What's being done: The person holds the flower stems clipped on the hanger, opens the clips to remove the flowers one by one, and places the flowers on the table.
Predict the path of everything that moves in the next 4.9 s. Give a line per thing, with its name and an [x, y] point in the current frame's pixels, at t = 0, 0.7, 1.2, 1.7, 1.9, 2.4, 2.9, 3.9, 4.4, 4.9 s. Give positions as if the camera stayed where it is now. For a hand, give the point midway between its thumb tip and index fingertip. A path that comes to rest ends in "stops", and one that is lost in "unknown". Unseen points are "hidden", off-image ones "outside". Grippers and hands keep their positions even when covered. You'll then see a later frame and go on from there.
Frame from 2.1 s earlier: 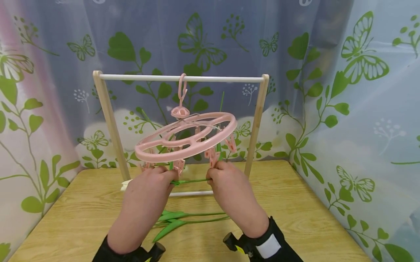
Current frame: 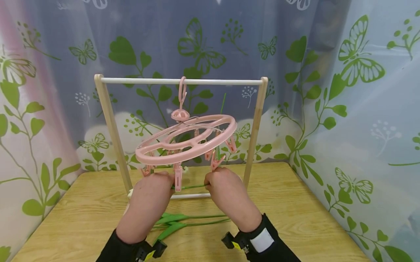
cream artificial tulip: [182, 188] [180, 189] [180, 190] [180, 191] [180, 192] [179, 193] [180, 194] [180, 196] stops
left hand: [177, 187] [174, 188] [174, 189] [175, 190] [176, 190] [178, 191] [178, 191] [178, 194] [179, 196] [179, 197]

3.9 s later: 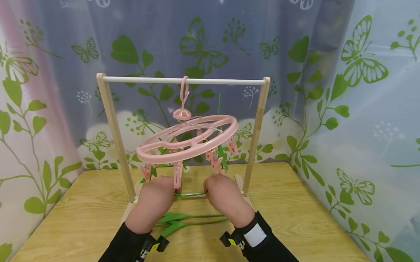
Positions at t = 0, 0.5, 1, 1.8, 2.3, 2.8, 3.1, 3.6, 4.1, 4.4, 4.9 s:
cream artificial tulip: [181, 196] [182, 197] [182, 199] [182, 201] [183, 203] [183, 204] [183, 205] [183, 207] [183, 209] stops
left hand: [179, 193] [180, 195] [180, 197] [181, 198] [181, 197] [181, 200] stops
right hand: [208, 190] [210, 191] [209, 192] [209, 194] [209, 193] [209, 193] [209, 194] [209, 195] [209, 197] stops

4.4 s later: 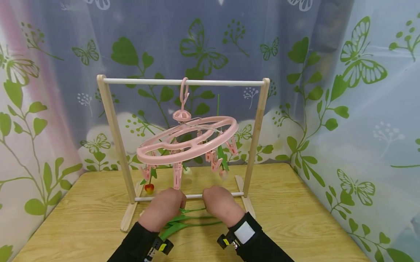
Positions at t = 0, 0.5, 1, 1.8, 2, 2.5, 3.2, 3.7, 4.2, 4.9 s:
left hand: [181, 204] [181, 202] [180, 204] [184, 206] [183, 206] [182, 208] [179, 212] [180, 204] [184, 199] [178, 162]
right hand: [210, 199] [210, 201] [209, 202] [211, 206] [211, 206] [209, 206] [207, 211] [197, 204] [196, 202] [196, 195]

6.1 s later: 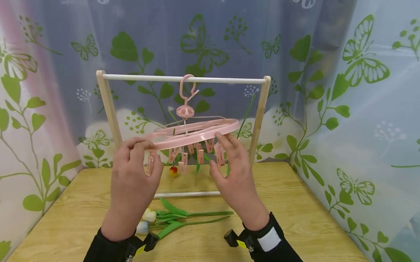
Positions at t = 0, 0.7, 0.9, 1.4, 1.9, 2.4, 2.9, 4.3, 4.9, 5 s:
pink round clip hanger: [188, 134] [182, 135] [184, 134] [181, 132] [178, 133] [181, 133] [183, 134] stops
pale pink artificial tulip: [235, 143] [235, 143] [235, 143] [235, 143] [235, 143] [235, 143] [235, 143] [186, 183] [188, 180] [188, 180]
left hand: [158, 151] [187, 159] [186, 156] [176, 150] [183, 156] [186, 159] [185, 160] [186, 187] [186, 179] [186, 178]
right hand: [214, 147] [191, 165] [189, 167] [219, 145] [200, 158] [202, 164] [202, 169] [192, 173] [192, 166] [193, 166]

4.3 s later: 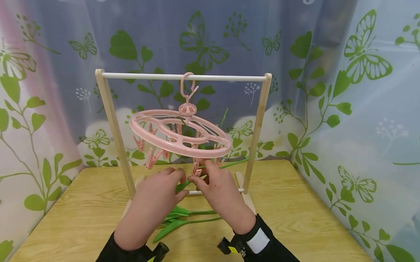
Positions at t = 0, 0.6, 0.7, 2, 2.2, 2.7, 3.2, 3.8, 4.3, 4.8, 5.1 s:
left hand: [187, 186] [187, 178] [187, 177] [188, 181] [188, 181] [188, 183] stops
right hand: [193, 171] [193, 165] [194, 165] [197, 170] [197, 170] [199, 170] [196, 173] [198, 170] [210, 169] [211, 179] [212, 182]

